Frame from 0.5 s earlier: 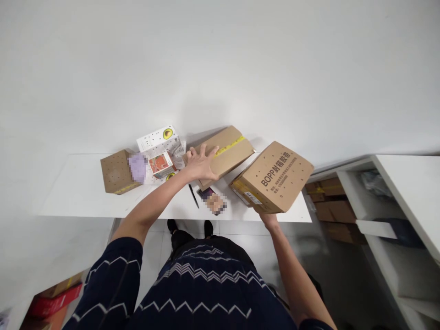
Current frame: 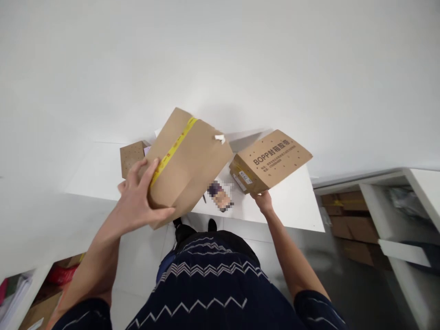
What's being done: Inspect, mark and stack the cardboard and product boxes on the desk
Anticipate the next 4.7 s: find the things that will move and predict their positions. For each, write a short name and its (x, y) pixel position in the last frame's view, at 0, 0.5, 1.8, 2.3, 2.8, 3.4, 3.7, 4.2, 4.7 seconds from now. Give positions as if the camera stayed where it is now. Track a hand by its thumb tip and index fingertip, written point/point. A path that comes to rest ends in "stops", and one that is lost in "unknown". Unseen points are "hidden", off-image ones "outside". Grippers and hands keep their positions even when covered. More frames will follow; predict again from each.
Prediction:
plain cardboard box with yellow tape stripe: (187, 165) (175, 221) (178, 198) (178, 199) (174, 208) (180, 208) (180, 209) (180, 207) (178, 203)
large BOPP printed cardboard box: (270, 161) (257, 148) stops
left hand: (170, 207)/(157, 159) (158, 261)/(160, 220) (161, 205)/(143, 197) (160, 204)/(148, 196) (130, 220)/(138, 213) (138, 220)/(152, 218) (143, 213)/(155, 212) (145, 216)/(152, 213) (140, 216)/(151, 212)
right hand: (249, 191)/(255, 185) (236, 181)/(241, 175) (199, 200)/(200, 194) (208, 202)/(208, 204) (205, 200)/(200, 200) (207, 200)/(206, 204) (207, 200)/(205, 205) (211, 198)/(205, 197) (210, 197)/(206, 197)

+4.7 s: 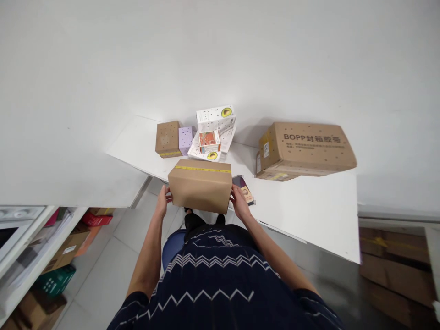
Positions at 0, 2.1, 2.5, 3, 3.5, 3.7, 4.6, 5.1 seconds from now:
black pen: hidden (256, 182) (237, 174) (233, 176) (231, 176) (231, 176) (240, 181) (229, 200)
left hand: (165, 186)/(174, 187) (176, 185)/(168, 182) (215, 190)/(217, 181) stops
right hand: (234, 187)/(229, 186) (242, 177)/(240, 176) (224, 172)/(223, 172) (222, 173)/(220, 175) (221, 174)/(218, 176) (221, 174)/(219, 176) (236, 190)/(236, 191) (232, 197)/(233, 193)

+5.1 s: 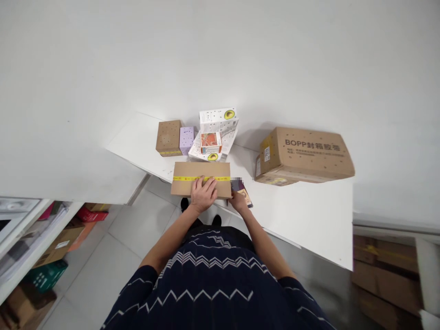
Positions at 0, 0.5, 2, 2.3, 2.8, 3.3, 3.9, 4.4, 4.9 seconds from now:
smartphone with picture case: (241, 191) (239, 187) (222, 215) (227, 203) (227, 199) (224, 196) (227, 196) (248, 193) (241, 190)
right hand: (230, 199)/(231, 195) (234, 198)/(242, 188) (222, 195)/(207, 198) (226, 185)/(210, 188) (228, 184)/(211, 186) (226, 184)/(210, 184) (234, 187)/(215, 186) (245, 199)/(248, 194) (238, 197)/(243, 191)

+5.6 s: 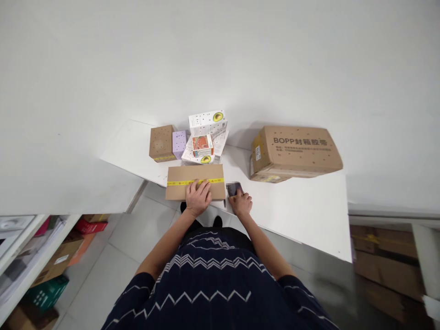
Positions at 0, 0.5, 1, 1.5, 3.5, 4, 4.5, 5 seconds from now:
plain cardboard box with yellow tape stripe: (195, 182) (197, 182) (211, 185) (271, 204) (246, 174) stops
large BOPP printed cardboard box: (296, 151) (296, 151) (296, 151) (296, 151) (296, 151) (296, 151) (338, 235) outside
left hand: (209, 193)/(211, 184) (187, 190)/(185, 181) (181, 193)/(180, 190) (231, 211)/(228, 198) (360, 286)/(356, 285) (326, 226)/(319, 222) (328, 223)/(324, 223) outside
right hand: (232, 197)/(238, 191) (230, 193)/(228, 192) unknown

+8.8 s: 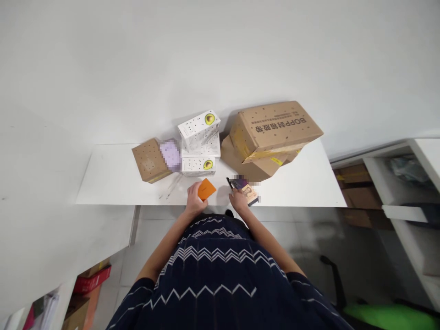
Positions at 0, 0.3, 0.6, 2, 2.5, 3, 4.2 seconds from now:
black pen: (230, 186) (229, 186) (229, 190) (220, 188) (219, 189) (223, 187) (220, 186)
left hand: (205, 200)/(203, 183) (205, 199)/(205, 182) (200, 195)/(193, 185) (204, 188)/(196, 182) stops
right hand: (231, 195)/(231, 192) (232, 193)/(231, 191) (230, 193)/(229, 193) (210, 185)/(210, 186) (208, 186)/(209, 187) (210, 185)/(211, 186) (241, 196)/(248, 185)

